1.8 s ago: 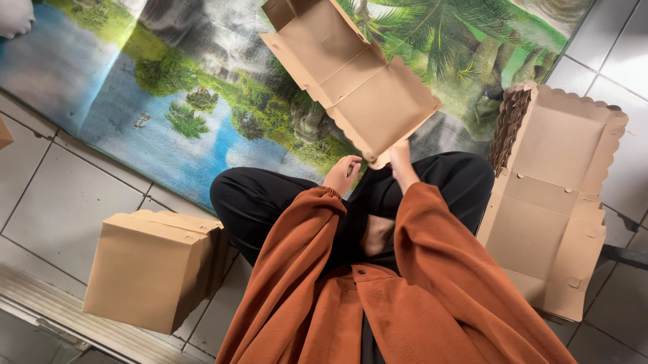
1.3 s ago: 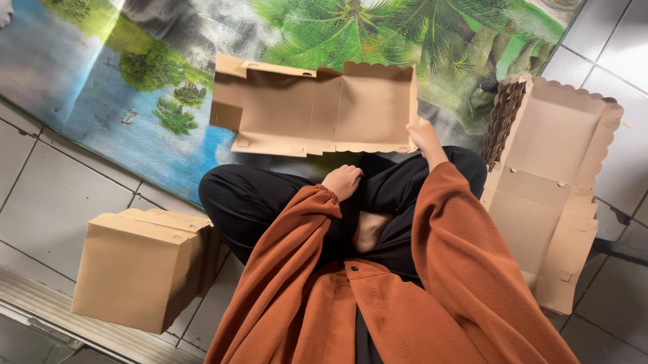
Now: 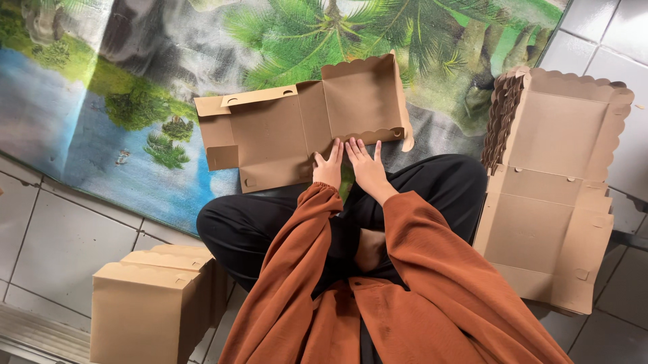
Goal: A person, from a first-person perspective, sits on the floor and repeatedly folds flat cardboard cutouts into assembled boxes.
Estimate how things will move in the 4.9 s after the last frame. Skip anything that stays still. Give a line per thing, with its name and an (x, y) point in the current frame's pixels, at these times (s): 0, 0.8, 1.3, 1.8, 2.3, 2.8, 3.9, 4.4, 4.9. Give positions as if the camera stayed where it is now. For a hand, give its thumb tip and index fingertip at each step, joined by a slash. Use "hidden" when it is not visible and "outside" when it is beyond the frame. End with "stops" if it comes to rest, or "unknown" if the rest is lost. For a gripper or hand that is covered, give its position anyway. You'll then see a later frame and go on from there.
brown cardboard box cutout with scalloped lid: (312, 119) (313, 117) (314, 116) (327, 120) (336, 119) stops
left hand: (329, 162)/(342, 142) (334, 162)/(341, 143) (334, 168)/(340, 143) (311, 164)/(321, 152) (321, 168)/(319, 161) (317, 171)/(312, 160) (341, 166)/(340, 152) stops
right hand: (362, 166)/(347, 143) (384, 157)/(364, 140) (405, 153)/(393, 136) (414, 147)/(411, 124) (362, 188)/(354, 181) (353, 174)/(334, 147) (350, 163)/(340, 153) (356, 165)/(343, 155) (370, 167)/(351, 151)

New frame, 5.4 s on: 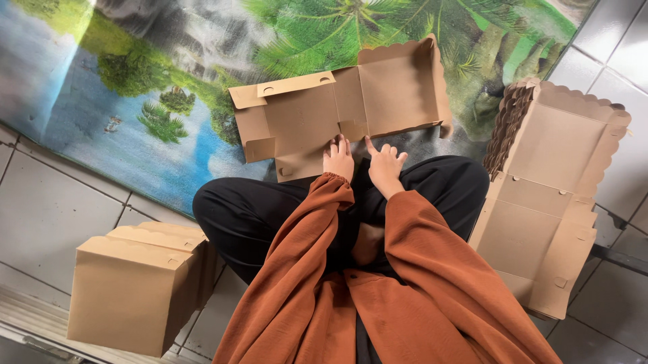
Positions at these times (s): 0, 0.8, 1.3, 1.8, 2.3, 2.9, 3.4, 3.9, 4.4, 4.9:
brown cardboard box cutout with scalloped lid: (347, 102) (343, 108) (373, 101) stops
left hand: (345, 155)/(346, 140) (268, 151)/(267, 133) (311, 164)/(311, 163) (305, 171)/(304, 154) (321, 168)/(316, 156) (316, 166)/(315, 160) (320, 169)/(317, 167) (320, 170)/(314, 161) (318, 169)/(316, 161) (307, 168)/(311, 157)
right hand: (378, 162)/(366, 139) (348, 150)/(336, 127) (385, 146)/(386, 143) (342, 177)/(335, 167) (345, 171)/(324, 148) (330, 170)/(316, 154) (364, 161)/(348, 137) (382, 161)/(367, 133) (356, 156)/(349, 140) (338, 171)/(319, 152)

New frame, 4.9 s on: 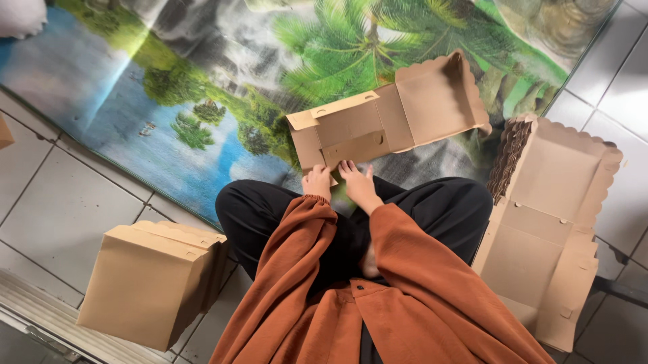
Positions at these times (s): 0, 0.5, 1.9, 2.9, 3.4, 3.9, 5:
brown cardboard box cutout with scalloped lid: (390, 120) (394, 127) (362, 108) stops
left hand: (326, 180)/(330, 170) (339, 197)/(341, 194) (316, 167)/(320, 165) (342, 186)/(341, 184) (341, 186)/(341, 185) (341, 186)/(341, 187) (349, 186)/(344, 188)
right hand: (355, 185)/(338, 165) (356, 183)/(371, 173) (393, 174)/(398, 167) (355, 182)/(356, 183) (349, 191)/(353, 181) (355, 186)/(353, 181) (355, 190)/(353, 182)

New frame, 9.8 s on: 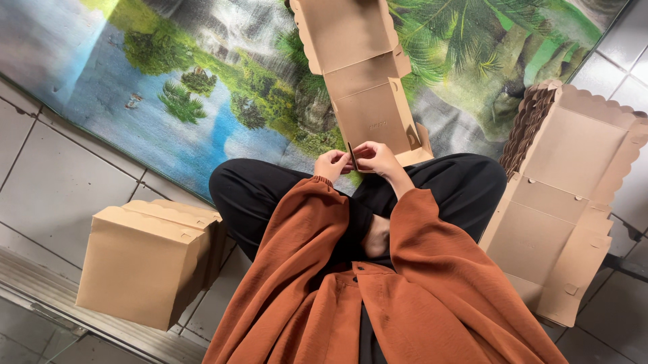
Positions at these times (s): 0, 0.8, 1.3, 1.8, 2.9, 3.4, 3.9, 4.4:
left hand: (352, 155)/(352, 157) (340, 151)/(333, 147) (340, 153)/(335, 144) (341, 154)/(333, 152) (386, 174)/(384, 162) (394, 178)/(381, 176) (395, 167)/(391, 168) (385, 163)/(380, 169)
right hand: (355, 163)/(353, 151) (337, 154)/(337, 145) (338, 153)/(337, 144) (432, 136)/(428, 126) (406, 151)/(410, 150) (408, 141)/(410, 139) (407, 136)/(411, 136) (399, 141)/(399, 142)

